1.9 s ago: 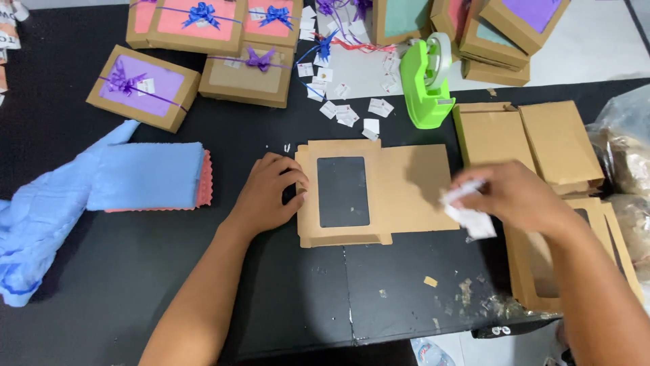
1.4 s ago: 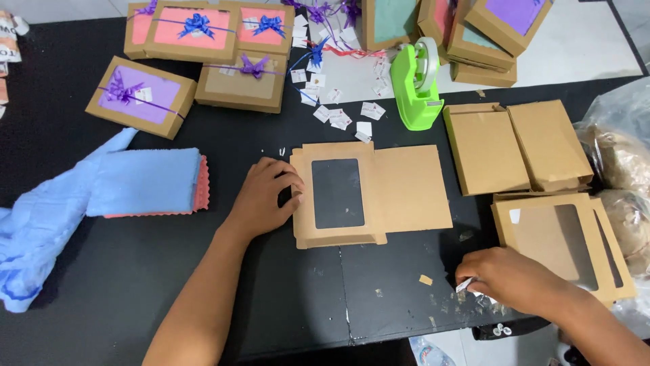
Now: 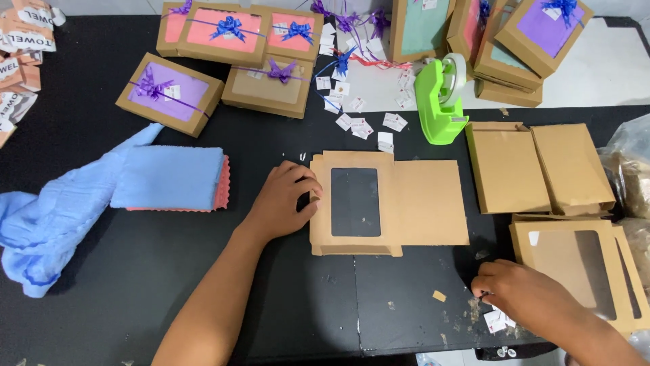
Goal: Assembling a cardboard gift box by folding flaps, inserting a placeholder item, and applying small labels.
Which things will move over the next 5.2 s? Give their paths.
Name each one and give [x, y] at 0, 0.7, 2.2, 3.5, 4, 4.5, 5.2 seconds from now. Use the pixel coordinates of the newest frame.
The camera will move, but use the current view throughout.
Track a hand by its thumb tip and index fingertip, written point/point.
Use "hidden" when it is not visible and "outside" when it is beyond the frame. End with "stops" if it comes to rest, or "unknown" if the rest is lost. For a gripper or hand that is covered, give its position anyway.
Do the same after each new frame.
left hand: [316, 201]/[319, 198] [316, 200]/[319, 198] [315, 190]/[319, 168] [318, 204]/[319, 173] [318, 205]/[315, 173] [322, 223]/[316, 177] [324, 248]/[315, 176]
right hand: [486, 300]/[482, 304] [486, 304]/[469, 290] [330, 166]/[325, 150] stops

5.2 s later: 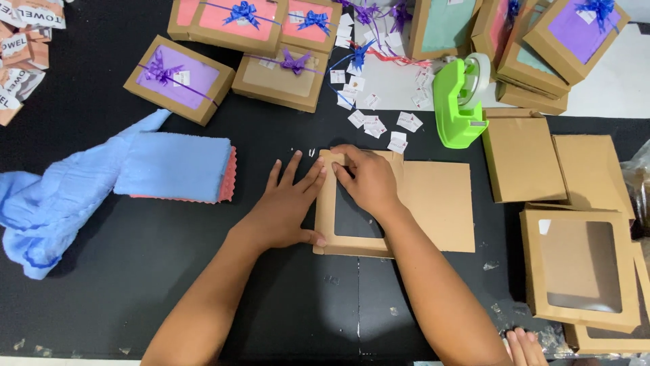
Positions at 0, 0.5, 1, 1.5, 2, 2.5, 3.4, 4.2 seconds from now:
left hand: [328, 249]/[323, 174] [325, 195]/[324, 173] [323, 194]/[323, 171] [322, 194]/[322, 167] [322, 193]/[323, 160] [317, 187]/[319, 167] [316, 185]/[319, 169] [313, 184]/[312, 160]
right hand: [337, 165]/[334, 150] [389, 142]/[389, 134] [390, 151]/[394, 136] [386, 157]/[383, 144] [379, 159]/[374, 155] [394, 167]/[389, 160] [400, 164]/[402, 154] [394, 166]/[387, 142]

